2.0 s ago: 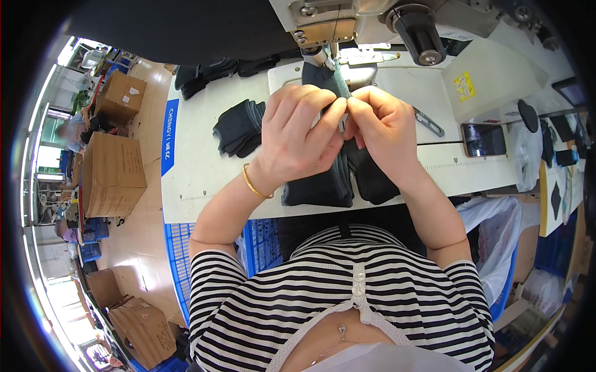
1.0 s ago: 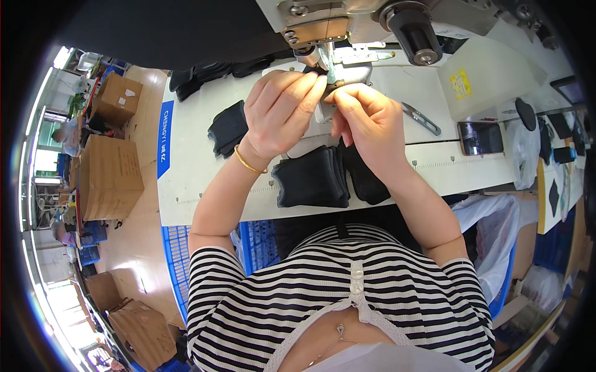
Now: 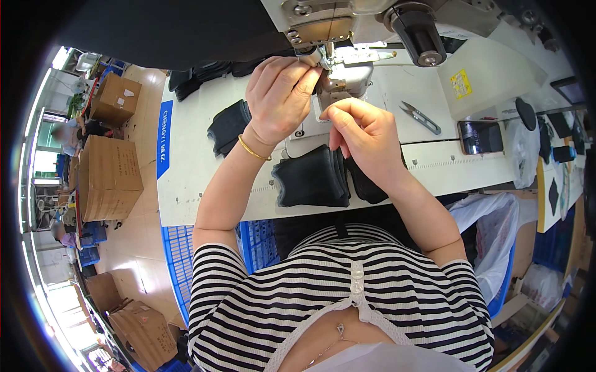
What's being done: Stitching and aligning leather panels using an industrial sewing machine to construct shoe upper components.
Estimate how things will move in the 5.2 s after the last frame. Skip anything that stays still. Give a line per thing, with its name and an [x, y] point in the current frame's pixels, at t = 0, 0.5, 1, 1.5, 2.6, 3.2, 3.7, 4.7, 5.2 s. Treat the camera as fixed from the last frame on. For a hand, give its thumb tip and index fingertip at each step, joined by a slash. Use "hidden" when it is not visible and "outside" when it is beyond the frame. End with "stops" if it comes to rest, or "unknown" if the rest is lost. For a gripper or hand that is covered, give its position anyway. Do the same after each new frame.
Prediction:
dark leather panel: [315, 67] [318, 74] [321, 74] [310, 78] [222, 125] stops
dark leather panel: hidden hidden hidden hidden [382, 157] [338, 168] [336, 168] [324, 144] [314, 121]
left hand: [310, 77]/[317, 66] [312, 74]/[317, 66] [311, 74]/[318, 66] [306, 75]/[302, 59] [319, 158]/[313, 150] [336, 148]/[330, 143] [336, 142]/[330, 135] [317, 108]/[316, 103] [317, 78]/[319, 72]
right hand: [333, 113]/[324, 123] [338, 126]/[331, 135] [353, 138]/[347, 145] [372, 147]/[387, 128] [394, 152]/[405, 136] [358, 152]/[353, 142] [355, 144]/[353, 138] [359, 148]/[356, 143] [352, 123]/[344, 124]

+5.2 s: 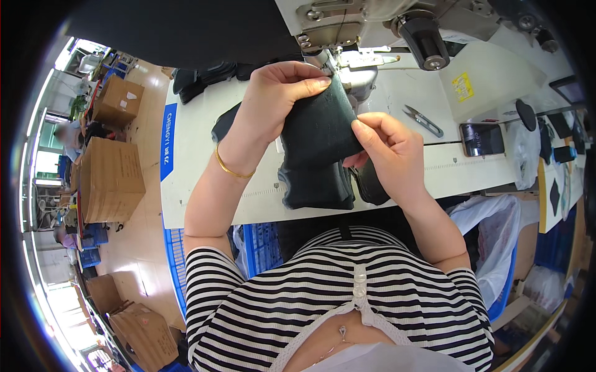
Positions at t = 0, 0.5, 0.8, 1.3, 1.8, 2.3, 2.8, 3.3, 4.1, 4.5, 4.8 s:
dark leather panel: [319, 124] [318, 118] [316, 117] [341, 82] [327, 79] [318, 83] [315, 85] [321, 78] [329, 107] [332, 107] [333, 110]
left hand: [323, 82]/[324, 76] [321, 73]/[321, 68] [319, 68]/[314, 65] [356, 54]/[354, 37] [355, 36]/[347, 25] [344, 41]/[337, 30] [335, 41]/[328, 31] [334, 46]/[328, 35] [256, 120]/[226, 103] [279, 135]/[250, 110] [292, 93]/[273, 67]
right hand: [357, 126]/[349, 127] [357, 116]/[349, 120] [353, 113]/[345, 117] [365, 98]/[359, 93] [366, 104]/[363, 108] [351, 105]/[351, 111] [344, 104]/[346, 113] [359, 102]/[361, 113] [370, 121]/[364, 119] [370, 122]/[364, 121] [364, 123]/[358, 121]

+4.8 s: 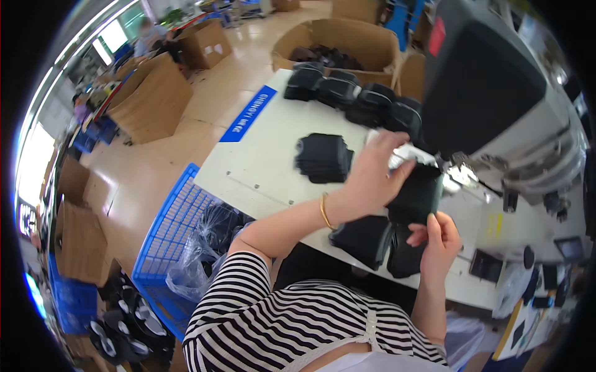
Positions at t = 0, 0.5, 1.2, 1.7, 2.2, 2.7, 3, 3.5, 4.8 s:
dark leather panel: [416, 193] [414, 193] [414, 190] [416, 192] [413, 189] [413, 185] [413, 176] [426, 182] [434, 179]
left hand: [411, 168]/[415, 143] [333, 178]/[329, 157] [423, 166]/[424, 165] [426, 169]/[417, 160] [424, 168]/[416, 156] [422, 158]/[421, 154] [417, 142]/[423, 138] [415, 194]/[424, 171] [412, 197]/[431, 194]
right hand: [432, 214]/[426, 211] [432, 216]/[425, 211] [425, 217]/[417, 214] [426, 215]/[415, 215] [424, 218]/[415, 215] [432, 209]/[421, 207] [433, 199]/[422, 199] [428, 195]/[423, 190] [433, 199]/[423, 206]

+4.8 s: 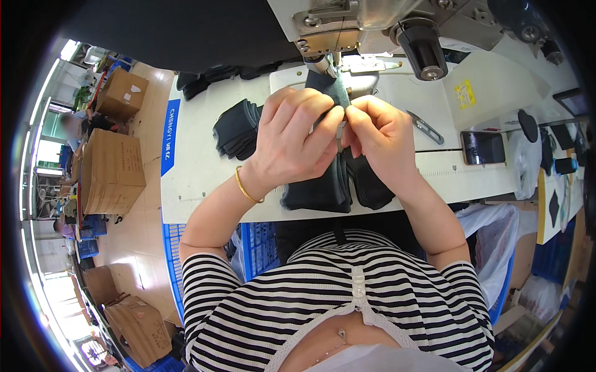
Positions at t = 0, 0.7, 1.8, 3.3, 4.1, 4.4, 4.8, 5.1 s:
dark leather panel: [327, 90] [325, 84] [322, 75] [234, 129] stops
left hand: [323, 122]/[338, 108] [315, 107]/[330, 98] [319, 85]/[325, 74] [316, 160]/[300, 136] [333, 167]/[327, 164] [332, 166]/[329, 161] stops
right hand: [350, 111]/[345, 125] [346, 100]/[341, 118] [336, 119]/[327, 130] [386, 164]/[401, 142] [392, 157]/[400, 138] [393, 157]/[400, 138] [397, 155]/[401, 137] [401, 154]/[403, 136]

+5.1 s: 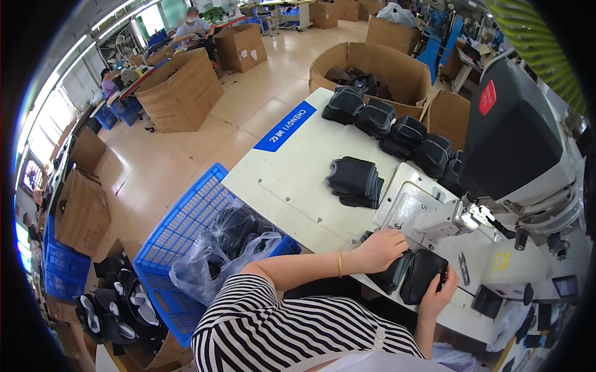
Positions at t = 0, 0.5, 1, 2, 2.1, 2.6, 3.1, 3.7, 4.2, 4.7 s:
dark leather panel: [424, 275] [424, 275] [424, 275] [424, 275] [424, 275] [424, 275] [423, 273] [438, 273] [418, 280] [439, 257]
left hand: [400, 256]/[400, 251] [398, 200]/[404, 169] [359, 92]/[367, 88] [378, 281]/[399, 233] [374, 281]/[397, 232] [394, 274]/[402, 235] [401, 256]/[404, 249] [407, 248]/[409, 244] [423, 263]/[424, 257] [437, 243]/[439, 236]
right hand: [440, 276]/[449, 266] [444, 278]/[452, 269] [443, 281]/[452, 272] [446, 278]/[450, 269] [444, 278]/[449, 268] [437, 275]/[448, 264] [434, 272]/[448, 264] [456, 281]/[459, 277] [450, 259]/[454, 251] [444, 251]/[444, 245]

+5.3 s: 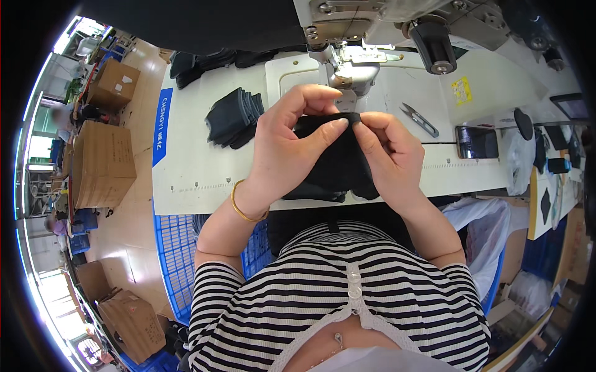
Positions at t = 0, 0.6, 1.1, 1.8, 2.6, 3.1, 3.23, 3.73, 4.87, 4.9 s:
dark leather panel: [335, 156] [328, 137] [328, 136] [320, 119] [318, 112] [317, 107] [318, 106] [317, 106] [307, 91] [306, 90]
left hand: [341, 122]/[336, 112] [324, 106]/[322, 100] [317, 100]/[317, 93] [321, 77]/[324, 70] [323, 67]/[313, 64] [321, 69]/[320, 57] [322, 70]/[322, 59] [323, 74]/[319, 67] [294, 48]/[298, 34] [294, 43]/[297, 30]
right hand: [357, 128]/[356, 122] [360, 138]/[357, 129] [361, 140]/[356, 139] [358, 123]/[348, 124] [359, 113]/[348, 116] [356, 119]/[346, 122] [354, 122]/[345, 125] [356, 122]/[347, 125] [346, 102]/[334, 103] [345, 101]/[333, 103]

